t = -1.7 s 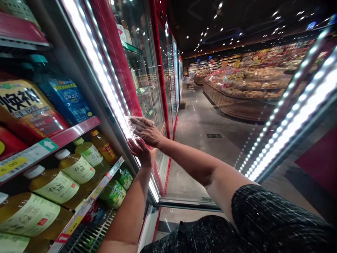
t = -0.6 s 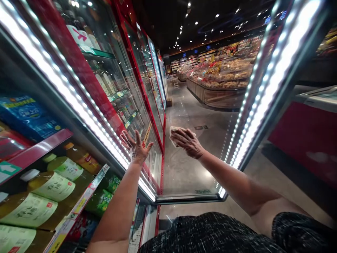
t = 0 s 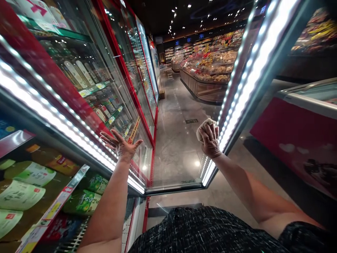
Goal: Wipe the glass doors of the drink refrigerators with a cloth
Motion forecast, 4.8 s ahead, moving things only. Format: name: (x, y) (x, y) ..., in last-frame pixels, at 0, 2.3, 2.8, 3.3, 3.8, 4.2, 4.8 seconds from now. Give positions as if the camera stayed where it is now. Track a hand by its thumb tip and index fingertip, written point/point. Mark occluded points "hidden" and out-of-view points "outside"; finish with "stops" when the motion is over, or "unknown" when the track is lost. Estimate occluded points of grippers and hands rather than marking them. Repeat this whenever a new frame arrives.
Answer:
beige cleaning cloth: (206, 131) (206, 139) (199, 143) (189, 142) (181, 146) (172, 147) (158, 145)
right hand: (202, 139)/(197, 130) (205, 144)/(196, 140) (197, 148)/(189, 146) (188, 147)/(179, 145) (180, 151)/(172, 150) (171, 153)/(163, 151) (159, 153)/(149, 151)

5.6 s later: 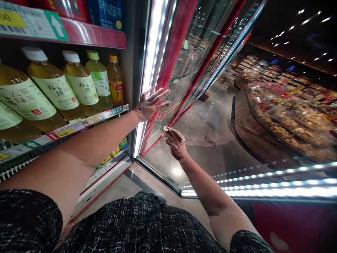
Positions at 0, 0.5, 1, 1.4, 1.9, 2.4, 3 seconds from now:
beige cleaning cloth: (173, 134) (161, 128) (150, 129) (148, 135) (154, 139) (162, 143) (179, 151)
left hand: (156, 106)/(170, 105) (155, 105)/(170, 106) (154, 106)/(171, 104) (156, 107)/(171, 104) (156, 110)/(170, 104) (159, 115)/(171, 104) (176, 132)/(169, 103)
right hand: (169, 141)/(162, 134) (156, 133)/(150, 127) (147, 133)/(141, 127) (144, 139)/(141, 135) (151, 144)/(147, 139) (158, 149)/(154, 142) (173, 159)/(168, 152)

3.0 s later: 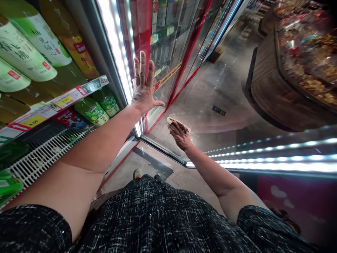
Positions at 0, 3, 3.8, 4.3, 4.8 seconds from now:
beige cleaning cloth: (178, 125) (210, 156) (221, 188) (219, 198) (198, 177)
left hand: (169, 103)/(154, 62) (160, 130)/(160, 122) (163, 146)/(161, 130) (161, 145)/(160, 132) (159, 142)/(158, 132)
right hand: (173, 134)/(166, 128) (205, 158)/(205, 151) (212, 184)/(213, 180) (211, 191)/(212, 189) (193, 176)/(192, 171)

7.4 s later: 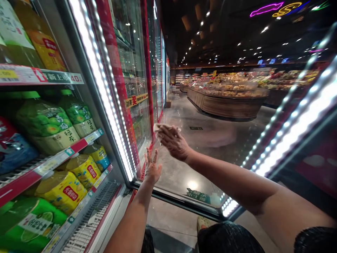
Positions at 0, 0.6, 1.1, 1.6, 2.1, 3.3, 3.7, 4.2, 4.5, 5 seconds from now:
beige cleaning cloth: (166, 131) (140, 132) (126, 127) (127, 140) (134, 136) (172, 141) (186, 143) (205, 151) (226, 157) (252, 160)
left hand: (159, 164)/(156, 149) (159, 170)/(155, 155) (157, 174)/(154, 159) (157, 181)/(152, 168) (157, 179)/(151, 166) (159, 161)/(147, 140) (164, 160)/(149, 139) (174, 159)/(162, 138) (178, 159)/(166, 137) (179, 159)/(166, 137)
right hand: (165, 143)/(156, 137) (142, 140)/(133, 138) (125, 137)/(117, 134) (127, 150)/(121, 146) (134, 148)/(127, 144) (170, 155)/(163, 149) (183, 158)/(175, 151) (201, 166)/(192, 160) (221, 169)/(212, 161) (244, 175)/(234, 163)

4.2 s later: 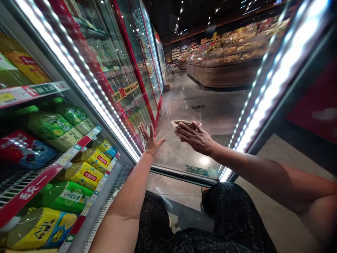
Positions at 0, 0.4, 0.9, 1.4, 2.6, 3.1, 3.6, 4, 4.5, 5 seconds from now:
beige cleaning cloth: (185, 126) (204, 128) (226, 126) (245, 132) (230, 138) (218, 143) (211, 147) (206, 144) (190, 146) (177, 149)
left hand: (165, 139)/(151, 123) (168, 138)/(154, 121) (169, 138)/(154, 122) (169, 138)/(154, 121) (171, 137)/(156, 123) (171, 139)/(156, 123) (167, 144)/(156, 129) (162, 147)/(158, 133) (157, 151)/(155, 138) (153, 153)/(151, 140)
right hand: (184, 140)/(174, 136) (201, 139)/(190, 133) (220, 140)/(209, 131) (237, 143)/(228, 133) (224, 150)/(217, 142) (215, 152)/(205, 147) (205, 154)/(197, 147) (200, 153)/(192, 146) (188, 154)/(179, 149) (177, 155)/(168, 152)

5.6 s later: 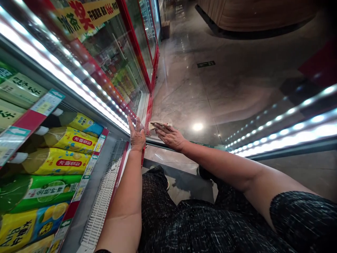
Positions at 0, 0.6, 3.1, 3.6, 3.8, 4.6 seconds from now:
beige cleaning cloth: (160, 127) (144, 124) (153, 134) (162, 134) (169, 140) (191, 141)
left hand: (143, 130)/(138, 116) (131, 125)/(131, 118) unknown
right hand: (161, 136)/(153, 132) (146, 134)/(139, 129) (156, 142)/(149, 138) (167, 143)/(158, 139) (173, 147)/(165, 143) (192, 149)/(183, 145)

